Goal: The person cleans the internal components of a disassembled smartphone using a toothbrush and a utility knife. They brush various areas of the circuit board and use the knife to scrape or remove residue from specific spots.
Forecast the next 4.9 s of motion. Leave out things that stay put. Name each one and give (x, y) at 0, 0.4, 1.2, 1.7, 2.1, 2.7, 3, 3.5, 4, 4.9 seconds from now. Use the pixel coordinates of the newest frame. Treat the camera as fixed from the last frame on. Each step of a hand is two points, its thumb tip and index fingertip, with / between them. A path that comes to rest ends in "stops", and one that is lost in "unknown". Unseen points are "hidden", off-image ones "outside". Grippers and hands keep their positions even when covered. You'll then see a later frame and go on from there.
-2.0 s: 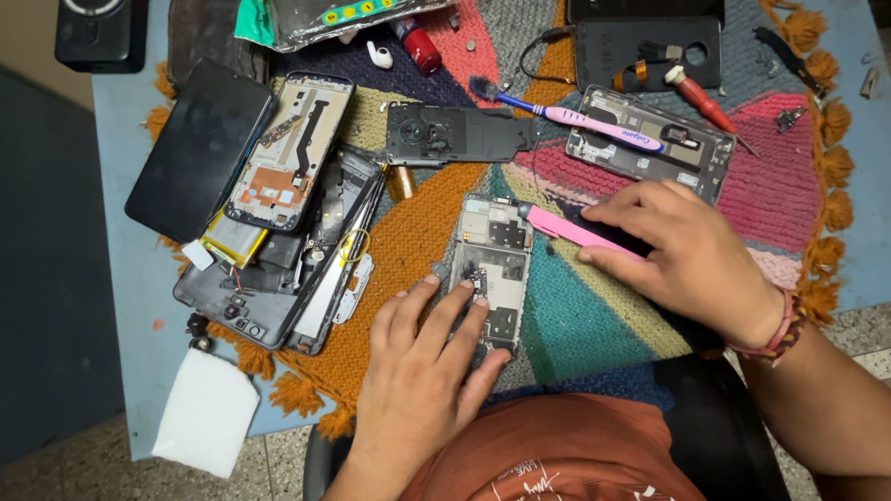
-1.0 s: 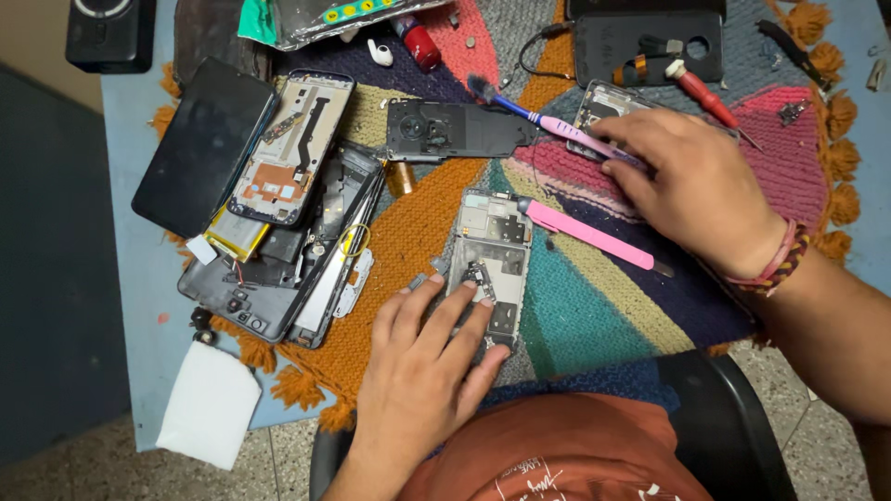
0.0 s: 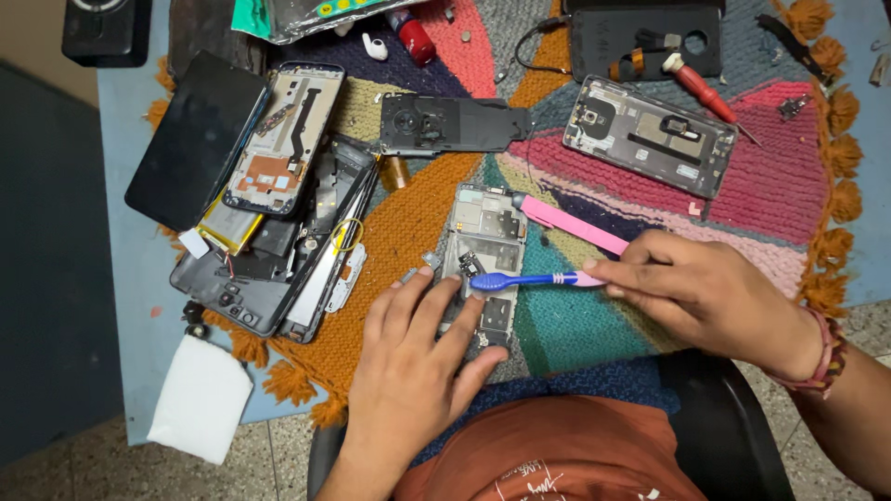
right hand: (619, 304)/(587, 271) (612, 301)/(580, 270) (633, 305)/(604, 271) (625, 310)/(592, 282) (626, 297)/(594, 271) (616, 301)/(588, 274) (631, 297)/(598, 269) (622, 311)/(598, 286) (622, 306)/(595, 277) (622, 302)/(598, 277)

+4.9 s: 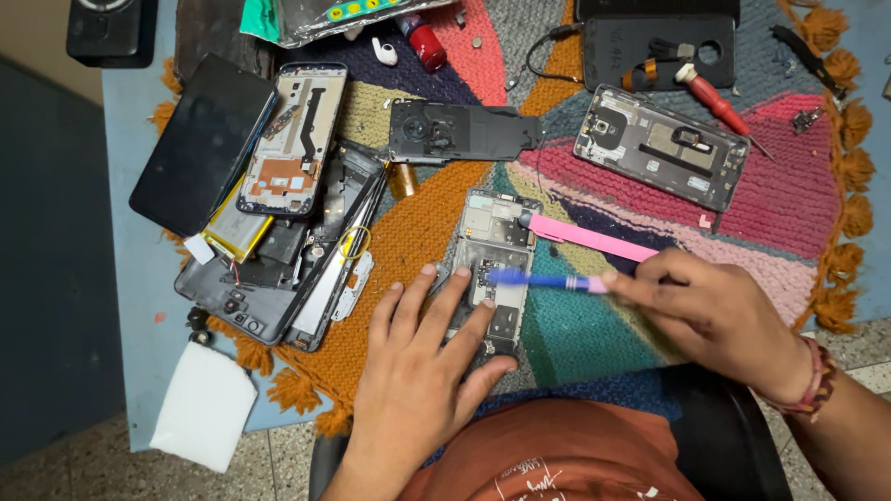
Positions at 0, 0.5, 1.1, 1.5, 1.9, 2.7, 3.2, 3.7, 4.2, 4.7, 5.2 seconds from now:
blue and pink toothbrush: (596, 284) (621, 253) (640, 205) (631, 220) stops
pink utility knife: (594, 241) (594, 241) (594, 241) (595, 241) (730, 252) (613, 327) (612, 330) (614, 336) (593, 355) (572, 365) (567, 366)
right hand: (632, 311)/(608, 287) (647, 287)/(632, 255) (670, 237)/(676, 213) (626, 270)/(629, 241) (651, 272)/(665, 260) (558, 322)/(568, 313) (557, 325)/(567, 318) (554, 329)/(566, 326) (551, 349)/(550, 340) (551, 372)/(533, 352) (545, 371)/(531, 350)

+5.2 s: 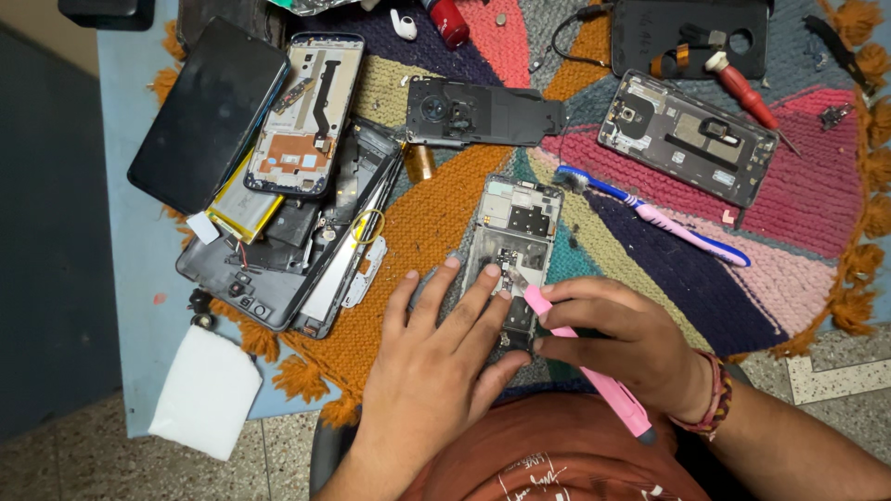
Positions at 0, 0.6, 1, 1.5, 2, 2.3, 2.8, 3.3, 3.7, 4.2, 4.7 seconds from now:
pink utility knife: (586, 362) (589, 358) (596, 354) (591, 353) (591, 353) (589, 354) (595, 355) (590, 357) (593, 357) (589, 360) (641, 331)
left hand: (521, 361)/(504, 296) (524, 377)/(516, 320) (525, 375)/(507, 305) (525, 373)/(509, 304) (527, 377)/(511, 307) (528, 375)/(511, 305) (526, 368)/(509, 293) stops
right hand: (559, 366)/(546, 344) (564, 362)/(549, 340) (559, 338)/(555, 333) (558, 350)/(552, 336) (558, 347)/(551, 336) (561, 348)/(551, 337) (559, 349)/(554, 340) (558, 355)/(553, 342) (555, 349)/(552, 339) (563, 364)/(552, 344) (582, 316)/(582, 309)

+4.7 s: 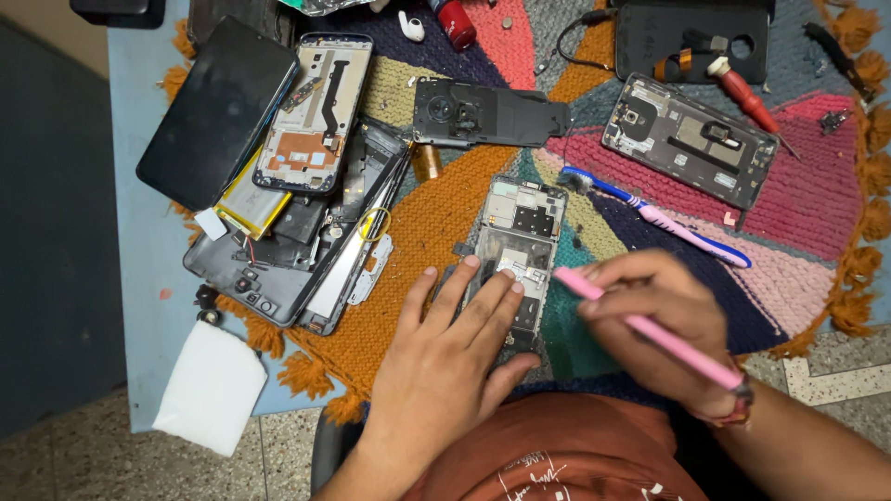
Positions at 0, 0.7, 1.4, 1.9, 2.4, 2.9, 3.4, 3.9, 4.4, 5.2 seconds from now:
pink utility knife: (646, 328) (546, 293) (520, 293) (527, 291) (545, 282) (628, 264) (556, 279) (548, 287) (575, 285) (566, 287)
right hand: (587, 314)/(588, 307) (531, 290)/(530, 274) (526, 296)/(526, 276) (528, 297)/(531, 277) (530, 288)/(532, 265) (592, 251)/(594, 239) (529, 281)/(520, 261) (524, 283)/(529, 264) (555, 284)/(558, 265) (553, 290)/(550, 269)

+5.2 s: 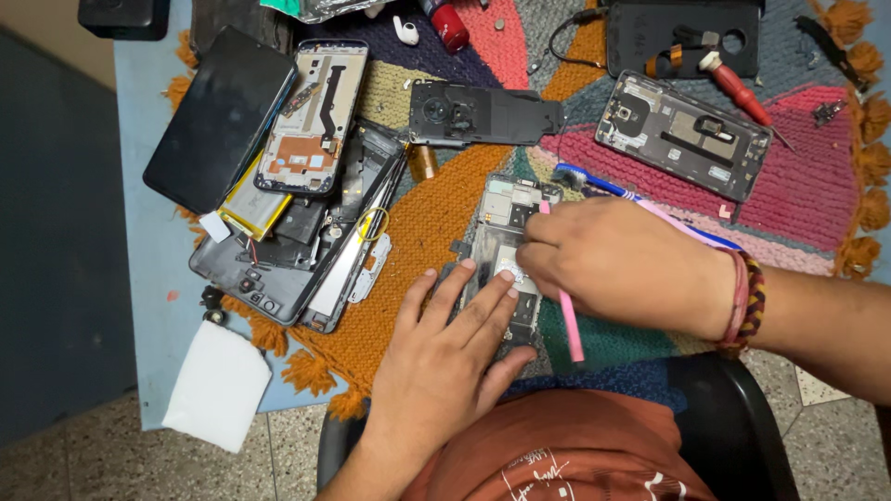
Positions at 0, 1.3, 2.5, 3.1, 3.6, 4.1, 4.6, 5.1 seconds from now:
blue and pink toothbrush: (649, 207) (649, 207) (649, 207) (652, 196) (706, 185) (608, 289) (603, 300) (604, 303)
pink utility knife: (562, 285) (704, 303) (664, 241) stops
left hand: (527, 355)/(509, 294) (526, 356)/(507, 296) (534, 368)/(522, 317) (574, 368)/(529, 290) (555, 369)/(511, 294) (551, 366)/(513, 291) stops
right hand: (550, 289)/(547, 267) (630, 280)/(642, 278) (655, 272)/(666, 226) (671, 235)/(679, 204) (718, 207)/(723, 183) (635, 316)/(612, 294) (632, 324)/(604, 303) (636, 322)/(607, 303)

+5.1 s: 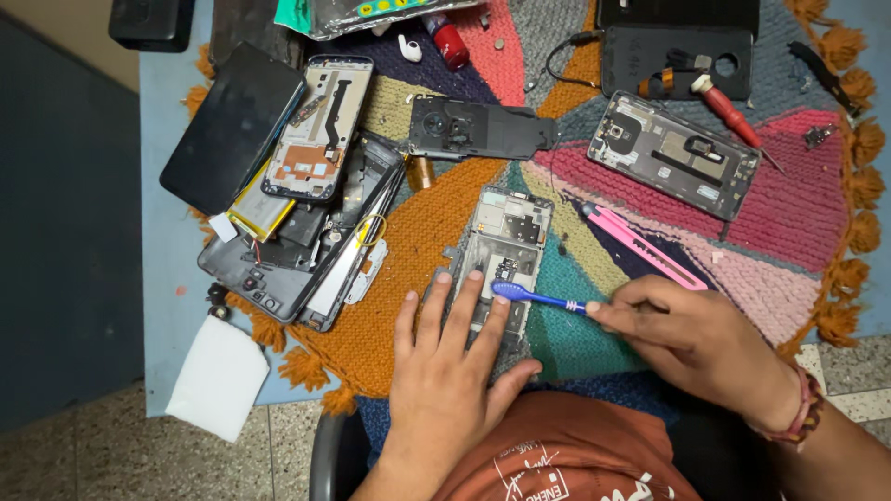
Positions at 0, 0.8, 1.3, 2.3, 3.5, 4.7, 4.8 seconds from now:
blue and pink toothbrush: (592, 309) (592, 308) (594, 300) (595, 297) (602, 285) (593, 300) (598, 291)

